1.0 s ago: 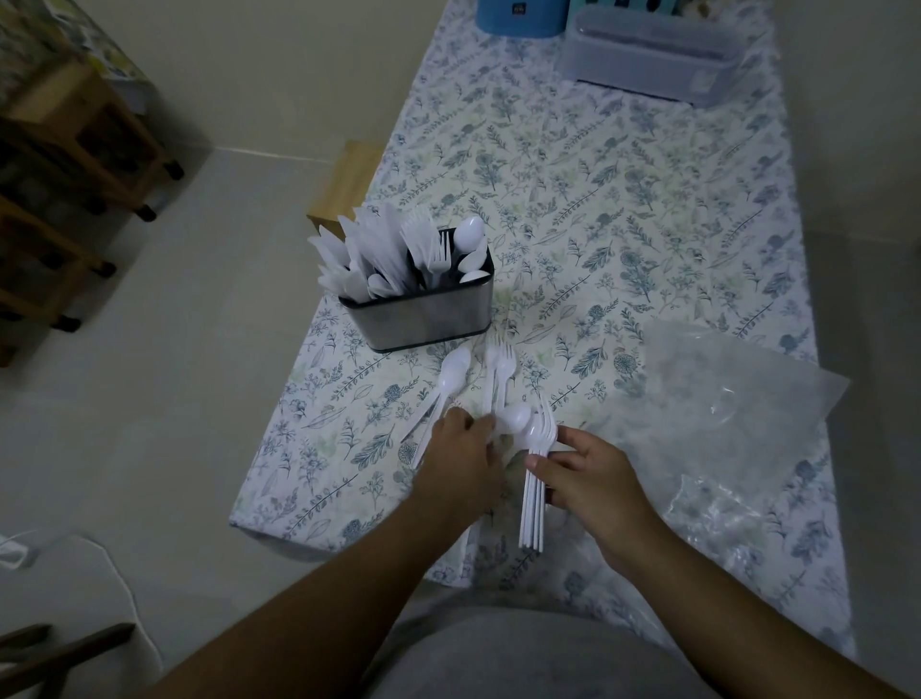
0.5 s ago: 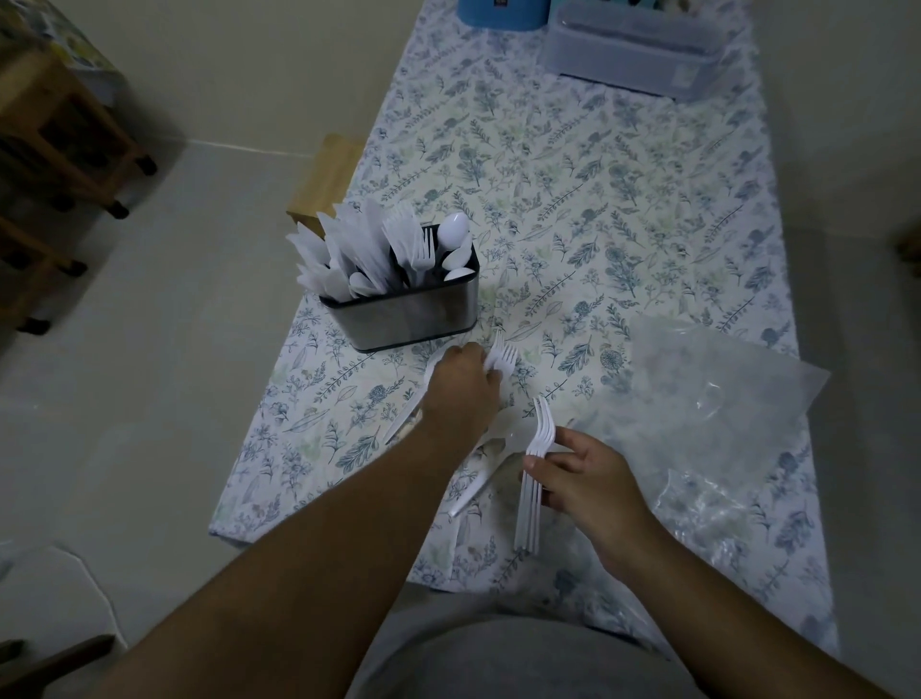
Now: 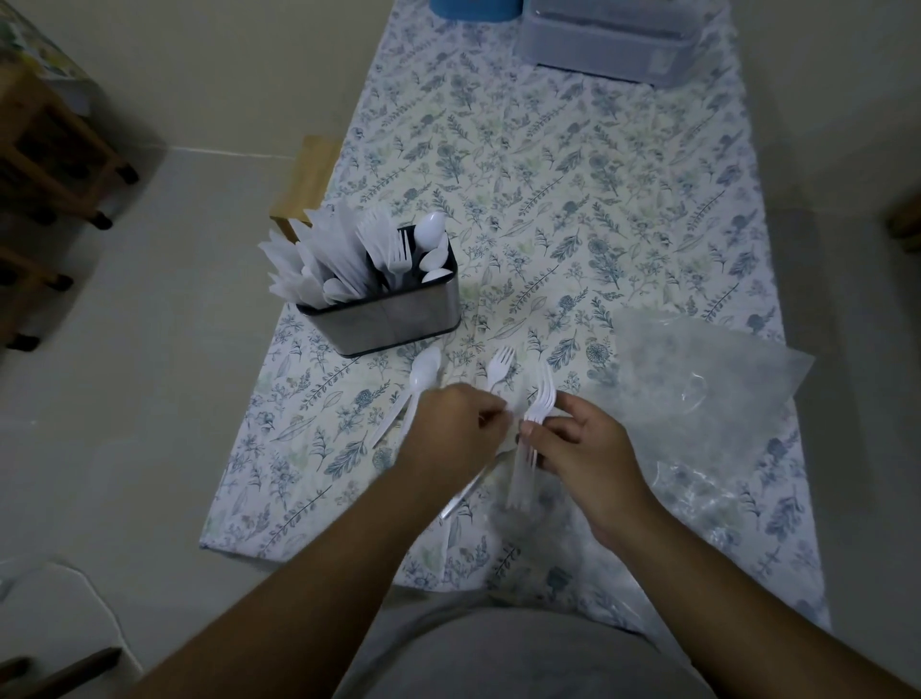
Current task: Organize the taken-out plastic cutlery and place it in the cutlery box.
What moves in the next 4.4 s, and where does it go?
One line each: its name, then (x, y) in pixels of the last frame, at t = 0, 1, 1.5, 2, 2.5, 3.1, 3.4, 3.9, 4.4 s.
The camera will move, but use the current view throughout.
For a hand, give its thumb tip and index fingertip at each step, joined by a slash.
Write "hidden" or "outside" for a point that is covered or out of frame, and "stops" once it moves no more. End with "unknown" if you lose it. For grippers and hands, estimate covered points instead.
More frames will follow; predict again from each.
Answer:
bunch of white plastic forks: (530, 444) (561, 448) (509, 445) (465, 402) (384, 222) (385, 250) stops
white plastic fork: (495, 378) (537, 375) hidden hidden hidden hidden hidden hidden hidden
pair of white plastic spoons: (412, 393) (412, 393) (412, 393) (412, 393) (412, 393) (412, 393) (421, 370) (450, 412) hidden
pair of white plastic spoons: (469, 486) (469, 486) (469, 486) (469, 486) (469, 486) (469, 486) (469, 486) (472, 447) (500, 438)
left hand: (499, 412)/(506, 437) (537, 377)/(534, 377) (514, 407)/(510, 407) (453, 382)/(457, 362) (358, 216)/(363, 189) (388, 356)/(390, 345) (423, 383)/(413, 376) (450, 422)/(437, 444) (477, 455)/(499, 411)
right hand: (521, 430)/(527, 395) (557, 432)/(570, 382) (510, 425)/(509, 371) (456, 392)/(457, 338) (362, 220)/(360, 181) (441, 324)/(439, 288) (485, 431)/(474, 415) (470, 419)/(458, 410) (495, 432)/(489, 406)

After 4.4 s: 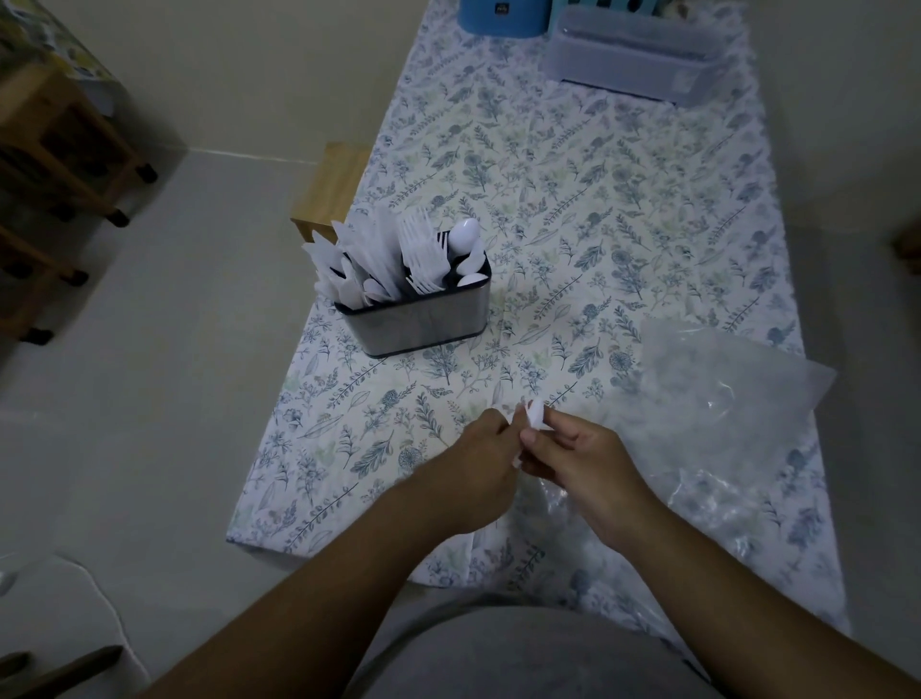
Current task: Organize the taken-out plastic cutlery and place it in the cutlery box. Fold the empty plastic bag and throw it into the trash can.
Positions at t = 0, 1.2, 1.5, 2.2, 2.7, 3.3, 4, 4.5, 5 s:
pair of white plastic spoons: hidden (540, 456) (548, 443) (528, 448) (523, 445) (477, 261) (469, 254) stops
pair of white plastic spoons: (532, 440) (555, 482) (563, 479) (564, 475) (527, 445) (480, 261) (471, 257) stops
clear plastic bag: (684, 455) (684, 455) (684, 455) (684, 455) (684, 455) (684, 455) (684, 455) (638, 483) (631, 477)
left hand: (507, 456)/(528, 414) (543, 468)/(583, 453) (548, 471)/(569, 480) (527, 462)/(530, 407) (522, 428)/(541, 425) (467, 236)/(474, 213) (567, 414)/(586, 376) (570, 562)/(551, 482) (604, 487)/(616, 354)
right hand: (527, 434)/(520, 409) (559, 473)/(556, 434) (563, 470)/(564, 423) (567, 449)/(581, 404) (536, 437)/(533, 386) (485, 259)/(484, 209) (638, 389)/(621, 371) (656, 563)/(675, 496) (655, 497)/(685, 385)

